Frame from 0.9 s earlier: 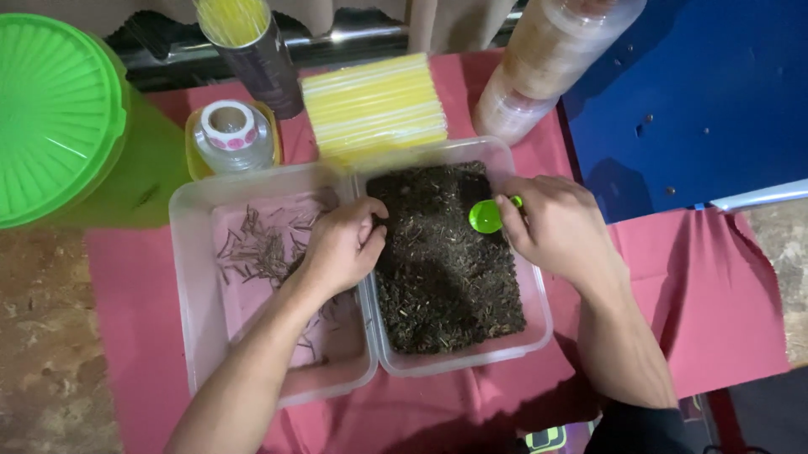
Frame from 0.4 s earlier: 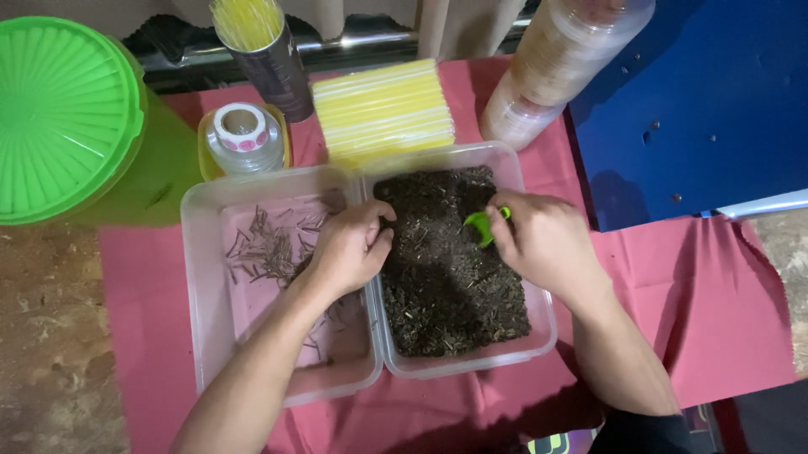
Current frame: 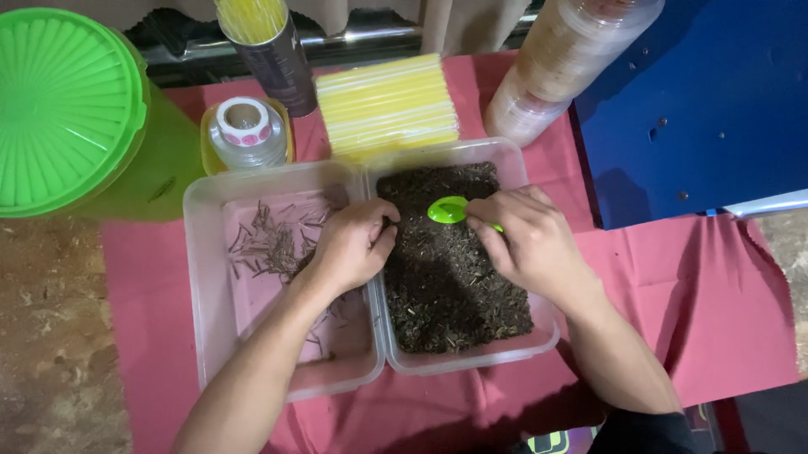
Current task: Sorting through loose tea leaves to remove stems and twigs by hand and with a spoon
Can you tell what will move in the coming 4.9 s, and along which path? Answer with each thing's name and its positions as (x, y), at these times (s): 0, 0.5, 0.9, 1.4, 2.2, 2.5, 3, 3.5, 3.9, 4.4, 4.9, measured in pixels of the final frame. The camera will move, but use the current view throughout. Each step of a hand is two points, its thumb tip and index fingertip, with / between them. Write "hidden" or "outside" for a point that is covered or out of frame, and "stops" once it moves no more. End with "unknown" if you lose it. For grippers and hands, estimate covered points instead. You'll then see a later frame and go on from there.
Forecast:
small green plastic spoon: (454, 211) (493, 191) (505, 233) (479, 233) (489, 204) (464, 206) (446, 232) (503, 255) (490, 246) (479, 255) (472, 248)
right hand: (472, 220)/(468, 215) (500, 203)/(499, 197) (495, 248)/(510, 255) (470, 233)/(474, 253) (490, 196)/(479, 196) (483, 215)/(477, 212) (455, 234)/(455, 241) (500, 231)/(515, 238) (497, 224)/(514, 240) (486, 229)/(496, 243) (482, 224)/(483, 229)

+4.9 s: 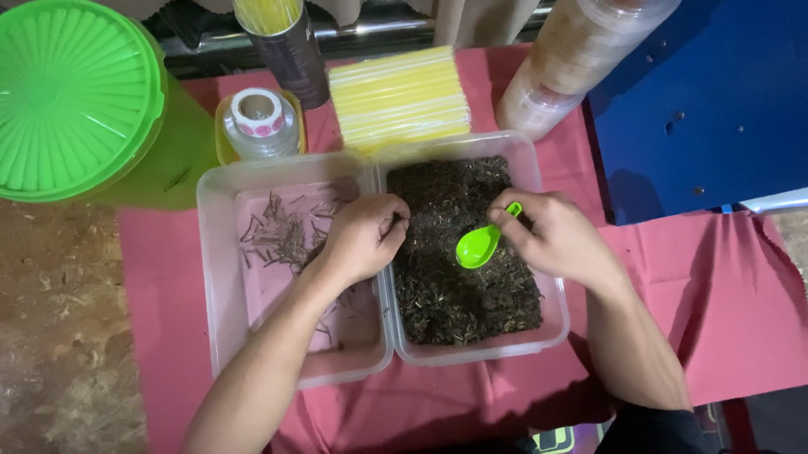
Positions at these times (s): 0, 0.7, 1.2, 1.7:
small green plastic spoon: (482, 242) (480, 242) (486, 240) (455, 231)
small dark tea stem: hidden hidden (463, 257) (427, 237)
left hand: (404, 220)/(406, 213) (405, 218)/(407, 213) (404, 221)/(404, 214) (418, 243)/(407, 240)
right hand: (493, 217)/(493, 223) (491, 211)/(489, 223) (505, 204)/(499, 222) (483, 212)/(474, 219)

